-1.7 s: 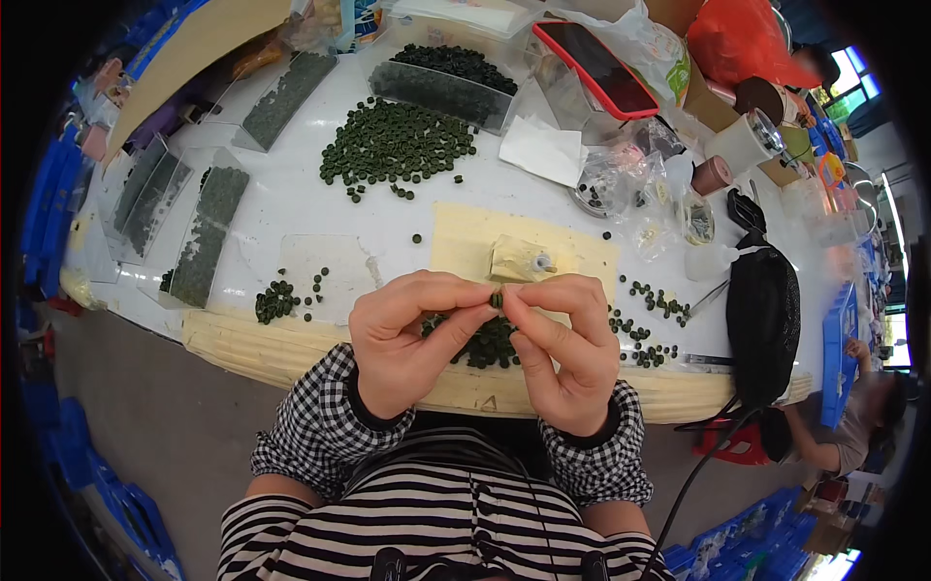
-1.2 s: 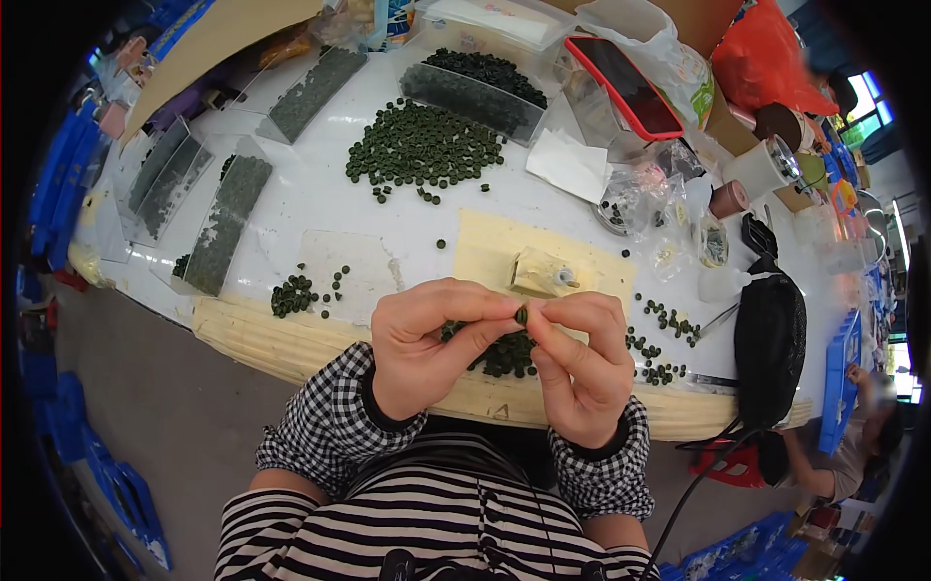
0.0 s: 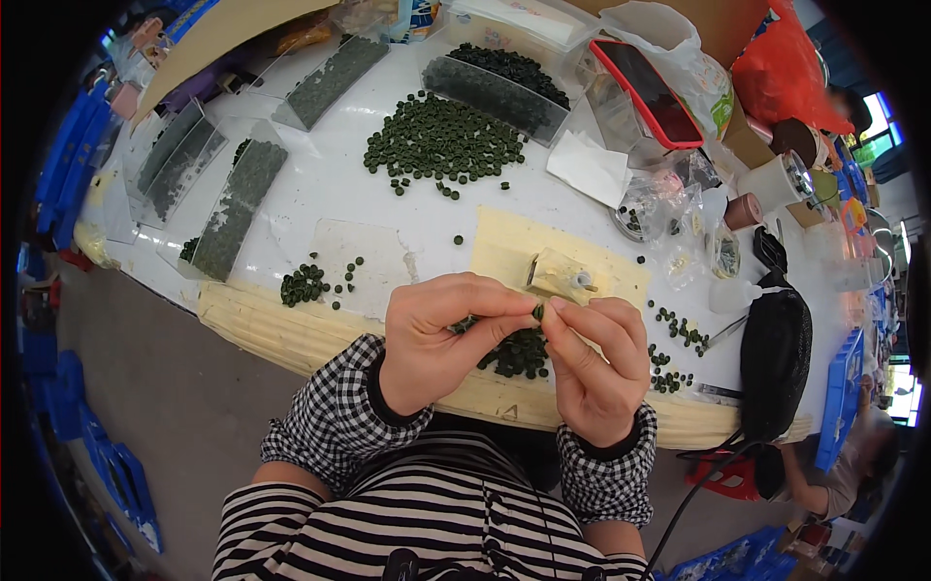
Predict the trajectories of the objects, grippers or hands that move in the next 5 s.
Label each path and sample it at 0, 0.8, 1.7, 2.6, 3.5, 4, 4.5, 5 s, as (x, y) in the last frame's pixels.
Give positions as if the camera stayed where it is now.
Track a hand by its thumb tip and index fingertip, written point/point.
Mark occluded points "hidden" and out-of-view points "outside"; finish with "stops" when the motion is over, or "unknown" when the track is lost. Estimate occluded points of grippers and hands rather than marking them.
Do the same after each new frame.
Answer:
small dark green cap: (537, 311) (446, 228) stops
small dark green cap: hidden hidden hidden (475, 248) (537, 296) (538, 303) (539, 304) (532, 295)
thin needle applicator with brass handle: (589, 286) (589, 286) (589, 286) (589, 286) (619, 287) (576, 306) (577, 306) (598, 280)
left hand: (519, 319)/(530, 300) (438, 228)/(448, 215) (457, 320)/(474, 304) (457, 248)/(481, 247) (518, 293)/(545, 281) (518, 300)/(545, 285) (519, 298)/(546, 286) (518, 304)/(533, 279)
right hand: (549, 343)/(544, 307) (581, 316)/(576, 285) (599, 340)/(604, 306) (592, 340)/(595, 306) (633, 298)/(647, 286) (608, 301)/(597, 290) (601, 302)/(599, 288) (602, 284)/(612, 273)

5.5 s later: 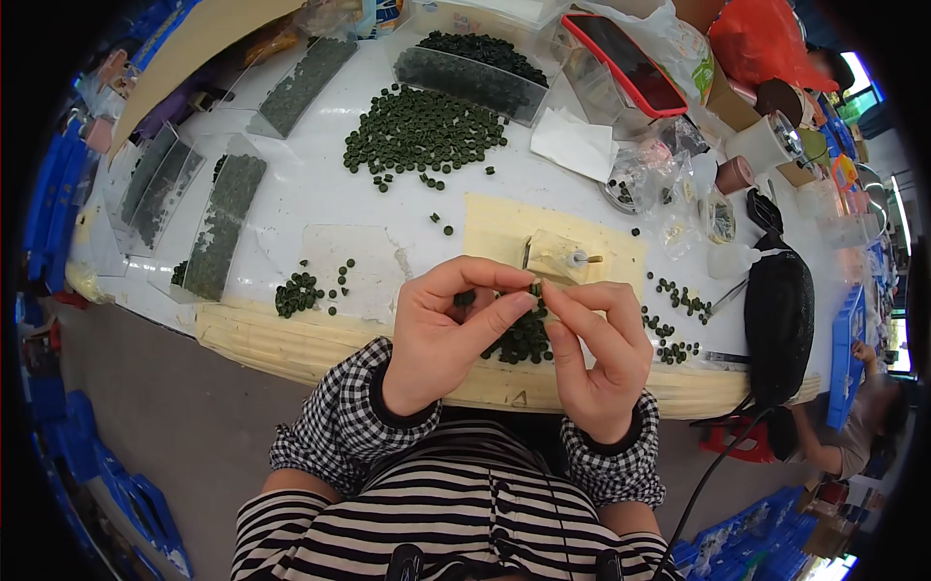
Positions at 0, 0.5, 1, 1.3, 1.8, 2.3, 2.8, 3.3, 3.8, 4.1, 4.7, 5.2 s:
small dark green cap: (535, 289) (535, 293) (535, 293) (536, 294) (537, 294) (538, 294) (538, 294) (539, 297) (539, 297) (539, 295) (542, 303) (543, 308)

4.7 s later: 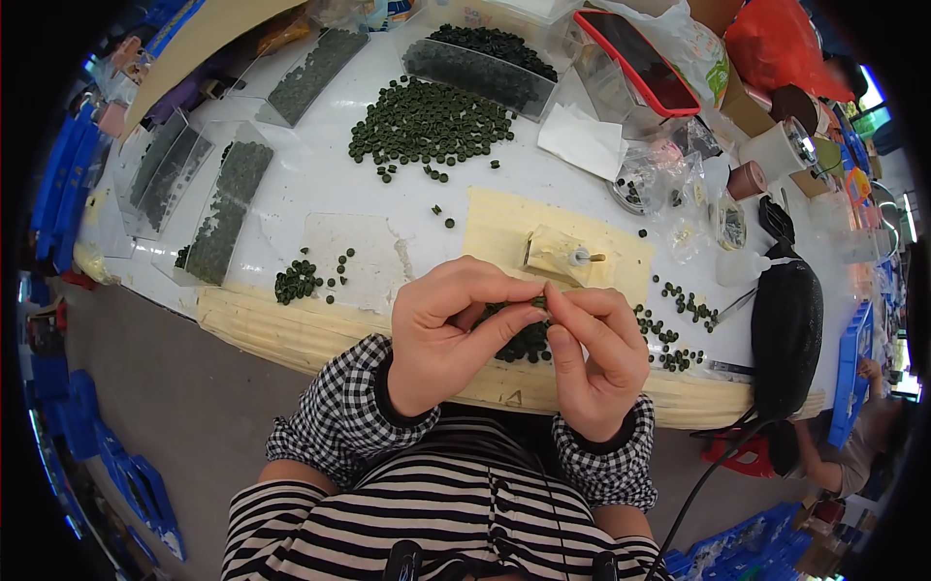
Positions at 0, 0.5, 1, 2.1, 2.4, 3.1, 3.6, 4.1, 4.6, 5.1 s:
small dark green cap: (540, 301) (540, 305) (497, 262) (456, 202) stops
small dark green cap: hidden hidden hidden hidden (524, 256) (543, 284) (544, 284) (541, 282) (530, 269) (533, 272)
thin needle applicator with brass handle: (595, 257) (595, 257) (595, 257) (595, 257) (623, 263) (595, 287) (587, 287) (606, 282) (595, 256) (594, 262)
left hand: (527, 319)/(533, 285) (526, 316)/(532, 289) (487, 275)/(486, 255) (482, 226)/(524, 225) (503, 250)/(536, 239) (522, 278)/(543, 268) (522, 282)/(542, 269) (520, 278)/(542, 267) (513, 288)/(514, 254) (526, 289)/(527, 255)
right hand: (548, 326)/(549, 287) (548, 329)/(552, 289) (562, 321)/(568, 283) (600, 262)/(614, 241) (636, 275)/(655, 262) (623, 289)/(618, 274) (606, 288)/(605, 275) (625, 282)/(625, 272) (601, 261)/(614, 254) (560, 303)/(566, 273)

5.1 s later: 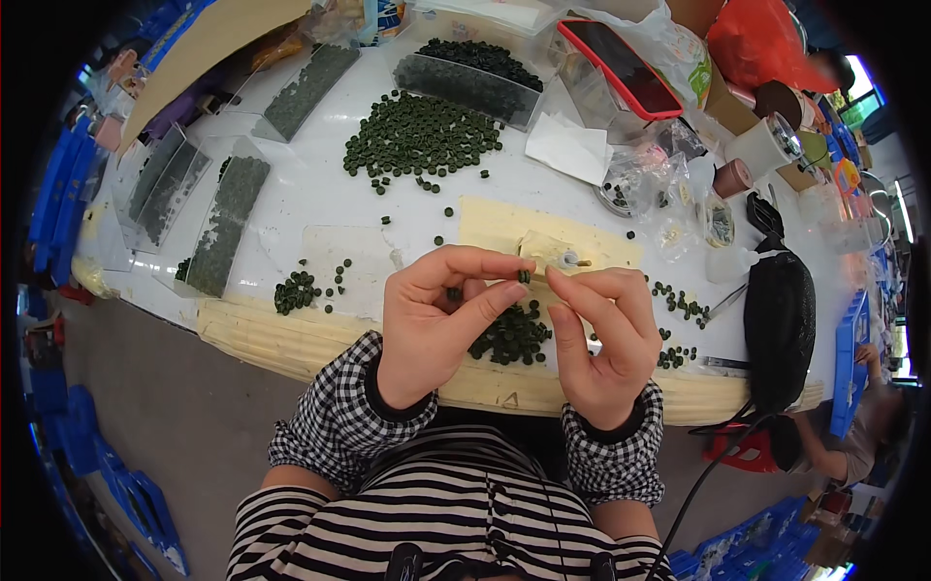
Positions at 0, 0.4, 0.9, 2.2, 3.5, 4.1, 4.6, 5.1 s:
small dark green cap: (524, 276) (525, 279) (528, 282) (528, 285) (526, 299) (410, 208) stops
left hand: (517, 292)/(517, 259) (515, 295)/(518, 268) (515, 299)/(521, 273) (509, 301)/(521, 282) (510, 307)/(516, 281) (424, 226)/(416, 206) outside outside
right hand: (551, 305)/(555, 275) (537, 315)/(534, 275) (534, 316)/(534, 277) (536, 323)/(533, 284) (539, 312)/(540, 273) (544, 310)/(546, 275) (564, 298)/(568, 268) (565, 292)/(569, 265)

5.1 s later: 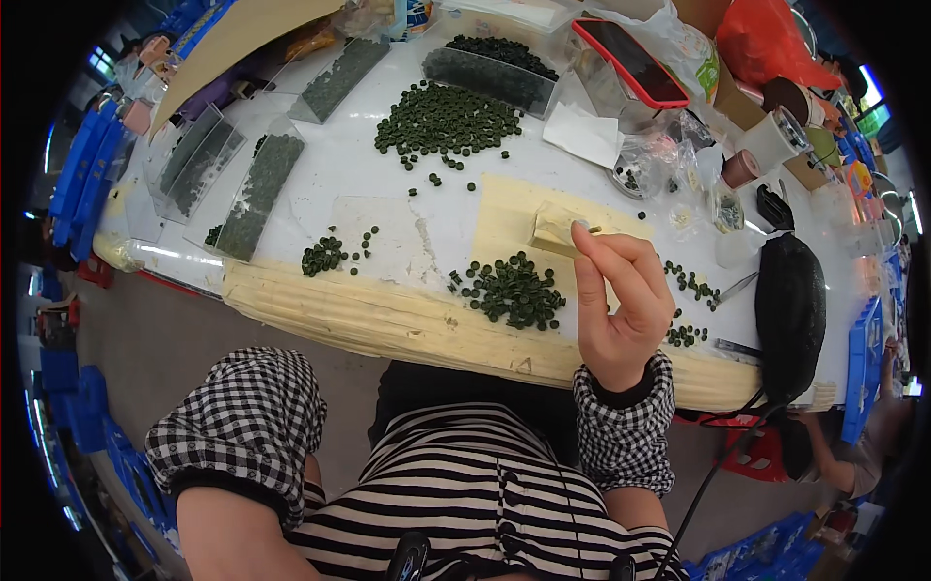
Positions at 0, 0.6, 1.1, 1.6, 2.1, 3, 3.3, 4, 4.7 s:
small dark green cap: hidden hidden hidden (446, 253) (526, 229) (534, 244) (538, 252) (539, 252) (529, 240)
thin needle applicator with brass handle: (594, 229) (594, 229) (594, 229) (594, 229) (593, 226) (597, 243) (586, 247) (576, 244) (592, 218)
left hand: outside outside outside (428, 263)/(448, 231) (503, 224)/(530, 216) (517, 247)/(537, 227) (521, 257)/(539, 234) (521, 256)/(539, 233) (517, 256)/(522, 223)
right hand: (578, 254)/(580, 225) (579, 244)/(578, 221) (574, 242)/(575, 220) (618, 231)/(622, 206) (604, 238)/(611, 223) (618, 244)/(615, 231) (604, 246)/(603, 235) (590, 242)/(591, 234) (600, 230)/(605, 209)

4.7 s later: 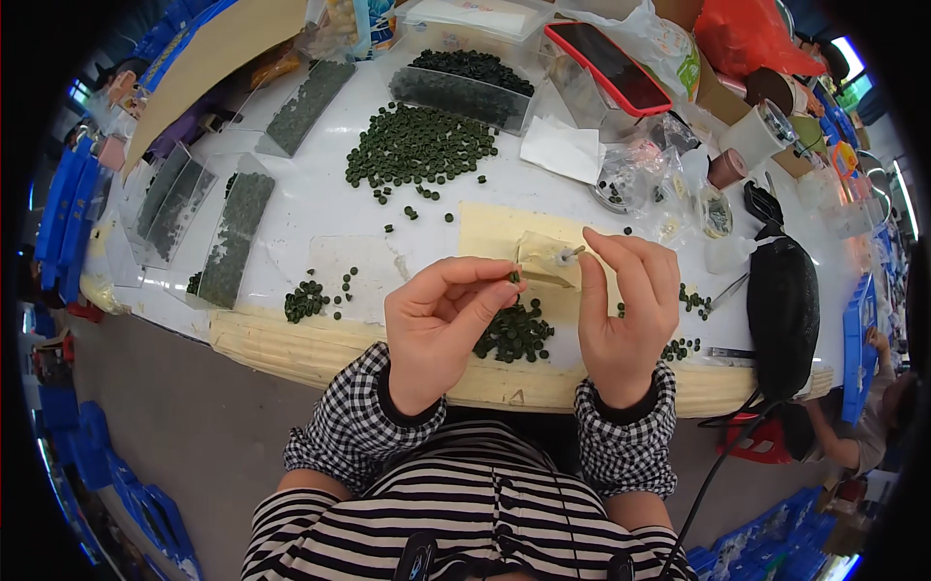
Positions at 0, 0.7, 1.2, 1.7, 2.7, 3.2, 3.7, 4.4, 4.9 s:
small dark green cap: (514, 276) (515, 282) (513, 282) (513, 285) (520, 295) (532, 307) (510, 283) (408, 211) (408, 211)
left hand: (502, 294)/(506, 259) (504, 297)/(508, 273) (504, 298)/(509, 275) (504, 300)/(509, 277) (513, 308)/(514, 280) (520, 320)/(519, 298) (500, 290)/(499, 270) (443, 335)/(456, 295) (439, 322)/(451, 299)
right hand: (587, 259)/(592, 238) (531, 313)/(523, 275) (527, 318)/(519, 275) (525, 318)/(518, 279) unknown

